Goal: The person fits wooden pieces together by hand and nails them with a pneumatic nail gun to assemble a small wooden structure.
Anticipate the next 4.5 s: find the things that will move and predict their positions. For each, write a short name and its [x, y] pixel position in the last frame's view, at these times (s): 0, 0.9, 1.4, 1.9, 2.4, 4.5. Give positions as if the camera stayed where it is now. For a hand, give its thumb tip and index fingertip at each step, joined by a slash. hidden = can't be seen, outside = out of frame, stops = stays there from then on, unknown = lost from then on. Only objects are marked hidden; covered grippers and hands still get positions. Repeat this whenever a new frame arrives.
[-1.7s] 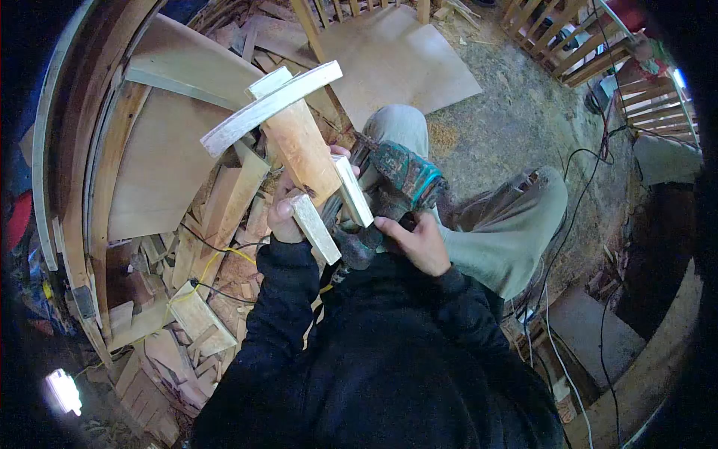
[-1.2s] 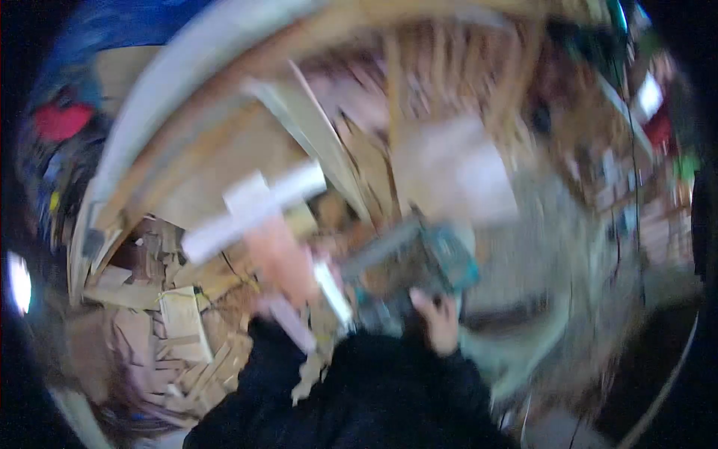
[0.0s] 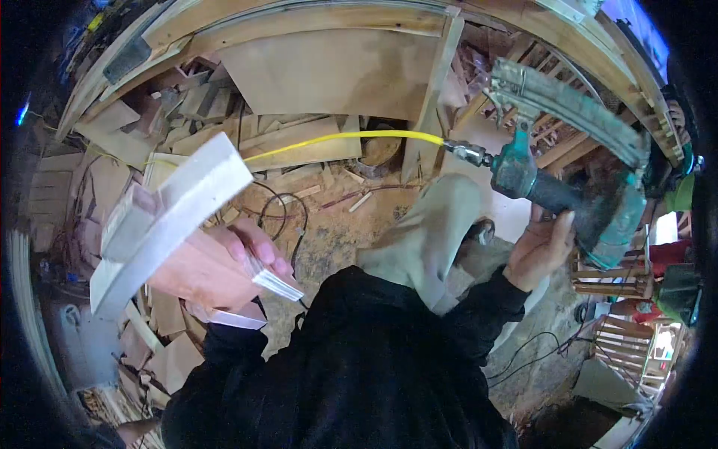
small wooden structure with crossbar and two legs: [193, 264] [244, 179] [324, 164] [349, 164] [375, 162] [367, 134]
teal pneumatic nail gun: [572, 174] [448, 185] [426, 174] hidden hidden [447, 176]
black power cable: [275, 208] [275, 208] [275, 208] [275, 208] [255, 212] [205, 142]
left hand: [214, 262]/[235, 255] [232, 221]/[267, 180] [329, 183]/[325, 163] [298, 189]/[314, 173] [290, 187]/[285, 187] [395, 168]/[384, 151]
right hand: [567, 217]/[569, 191] [453, 187]/[451, 189] [421, 144]/[419, 147] [356, 219]/[369, 197] [361, 214]/[369, 194] [389, 184]/[398, 147]

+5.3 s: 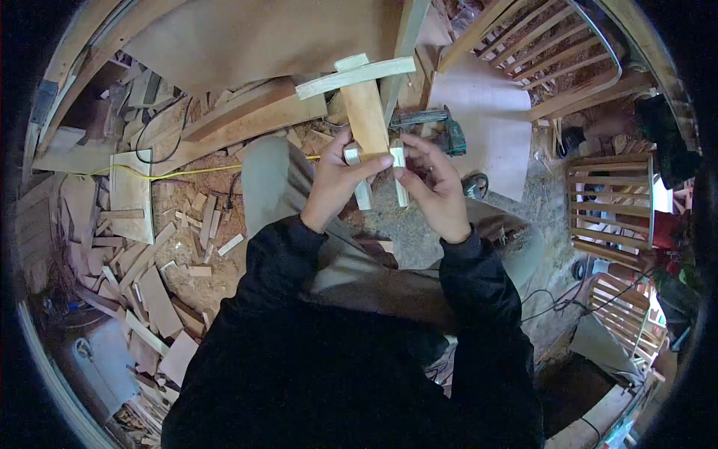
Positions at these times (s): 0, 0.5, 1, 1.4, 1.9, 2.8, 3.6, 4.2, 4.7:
small wooden structure with crossbar and two legs: [366, 118] hidden hidden hidden hidden hidden hidden [573, 39] [379, 154]

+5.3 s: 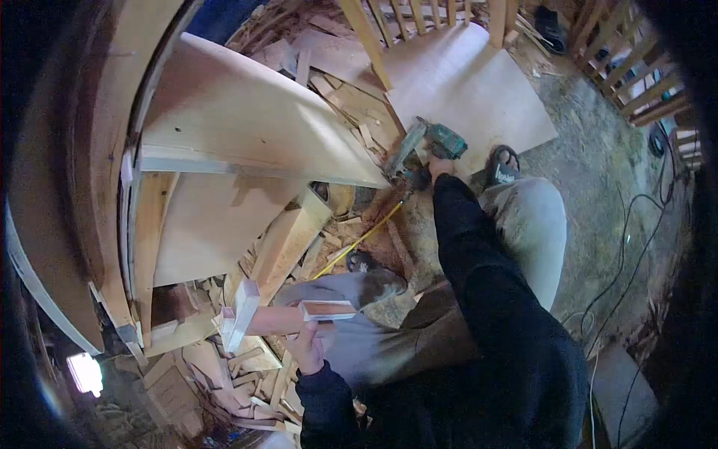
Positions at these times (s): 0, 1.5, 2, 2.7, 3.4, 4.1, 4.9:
small wooden structure with crossbar and two legs: [275, 320] [229, 302] [234, 303] [240, 298] [215, 286] [226, 282] [229, 285]
teal pneumatic nail gun: [426, 148] [303, 307] [309, 305] [320, 298] [307, 285] [306, 309] [318, 298]
left hand: [312, 323]/[291, 303] [262, 321]/[245, 292] [268, 322]/[250, 294] [272, 317]/[253, 291] [221, 311]/[237, 279] [225, 298]/[240, 285] [224, 304]/[235, 280]
right hand: [426, 154]/[432, 158] [369, 301]/[352, 287] [370, 303]/[351, 286] [372, 302]/[352, 283] [359, 295]/[354, 289] [338, 324]/[327, 303] [344, 318]/[338, 307]

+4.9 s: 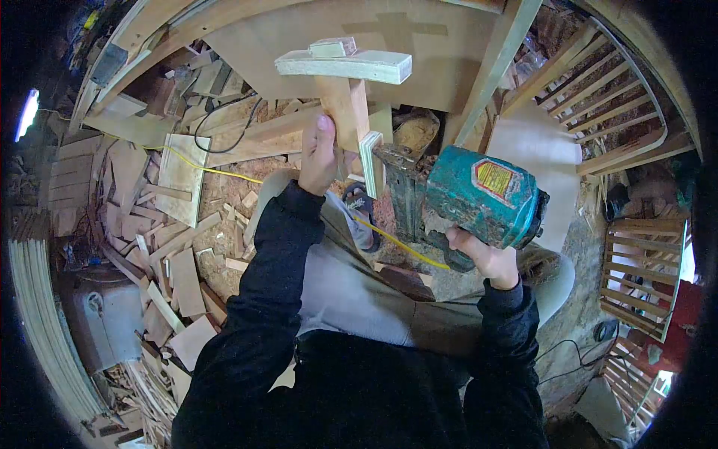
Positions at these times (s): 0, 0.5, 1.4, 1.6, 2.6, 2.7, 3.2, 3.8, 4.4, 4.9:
small wooden structure with crossbar and two legs: [346, 106] [326, 102] [338, 111] [338, 112] [305, 90] [309, 89] [343, 119] [458, 142] [474, 169] [461, 161]
teal pneumatic nail gun: [462, 202] [466, 200] [465, 202] [464, 201] [510, 203] [506, 205] [483, 202] [488, 183] stops
left hand: [320, 115]/[349, 108] [303, 112]/[332, 101] [310, 121]/[340, 110] [307, 119]/[335, 105] [314, 104]/[330, 113] [318, 106]/[335, 115] [346, 111]/[391, 105] [435, 152]/[428, 155] [451, 192]/[449, 181] [444, 152]/[442, 143]
right hand: [453, 235]/[453, 223] [461, 235]/[462, 223] [455, 237]/[459, 221] [457, 234]/[460, 218] [522, 199]/[521, 197] [516, 198]/[514, 198] [486, 196]/[481, 193] [512, 146]/[503, 138] [476, 211]/[477, 195] [465, 194]/[465, 184]

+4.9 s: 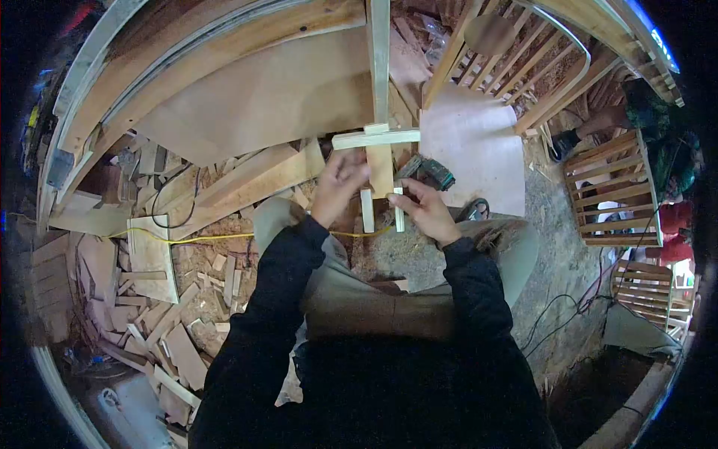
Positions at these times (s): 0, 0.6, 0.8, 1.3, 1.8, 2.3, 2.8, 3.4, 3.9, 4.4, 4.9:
small wooden structure with crossbar and two legs: [380, 168] [364, 202] [363, 203] [374, 183] [345, 179] [330, 178] [377, 204] [394, 198] [394, 191] [389, 183] [386, 185]
left hand: [361, 167]/[359, 158] [345, 172]/[348, 161] [346, 174]/[350, 160] [311, 147]/[333, 141] [346, 181]/[346, 167] [336, 176]/[330, 157] [369, 211]/[370, 193] [385, 208]/[387, 184] [384, 207]/[383, 182] [393, 204]/[383, 170] [389, 201]/[378, 171]
right hand: [393, 197]/[391, 188] [384, 223]/[383, 213] [384, 226]/[382, 214] [387, 211]/[384, 194] [389, 198]/[388, 179] [383, 212]/[384, 196] [386, 206]/[388, 185] [407, 198]/[413, 180] [411, 191]/[417, 171] [415, 184]/[418, 162] [413, 181]/[410, 172]

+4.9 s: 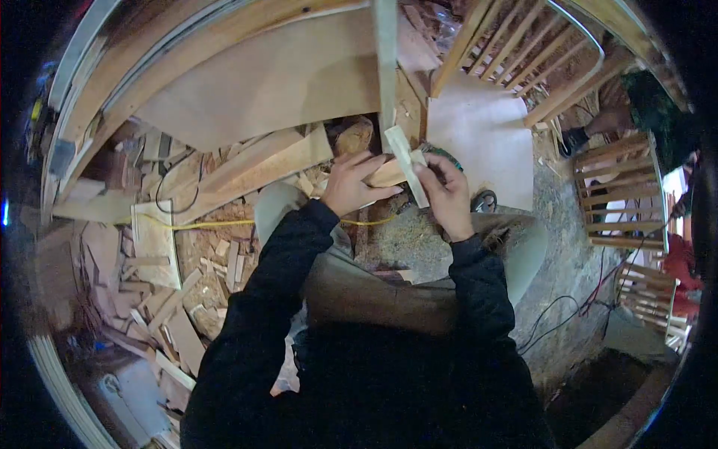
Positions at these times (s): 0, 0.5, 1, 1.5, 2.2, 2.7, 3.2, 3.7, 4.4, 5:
small wooden structure with crossbar and two legs: [390, 172] [392, 191] [416, 189] [406, 200] [401, 204] [405, 194] [405, 175] [399, 179] [377, 156] [355, 119]
left hand: [394, 189]/[383, 158] [402, 207]/[389, 183] [401, 217]/[395, 195] [403, 220]/[393, 196] [405, 216]/[395, 192] [404, 211]/[395, 181] [398, 202]/[387, 159] [392, 204]/[387, 163] [374, 179]/[369, 150] [359, 195]/[353, 177]
right hand: [418, 169]/[416, 159] [416, 166]/[425, 179] [437, 172]/[442, 163] [423, 179]/[427, 171] [394, 189]/[419, 200] [404, 186]/[415, 192] [430, 165]/[436, 176] [413, 177]/[422, 169] [389, 207]/[395, 165] unknown

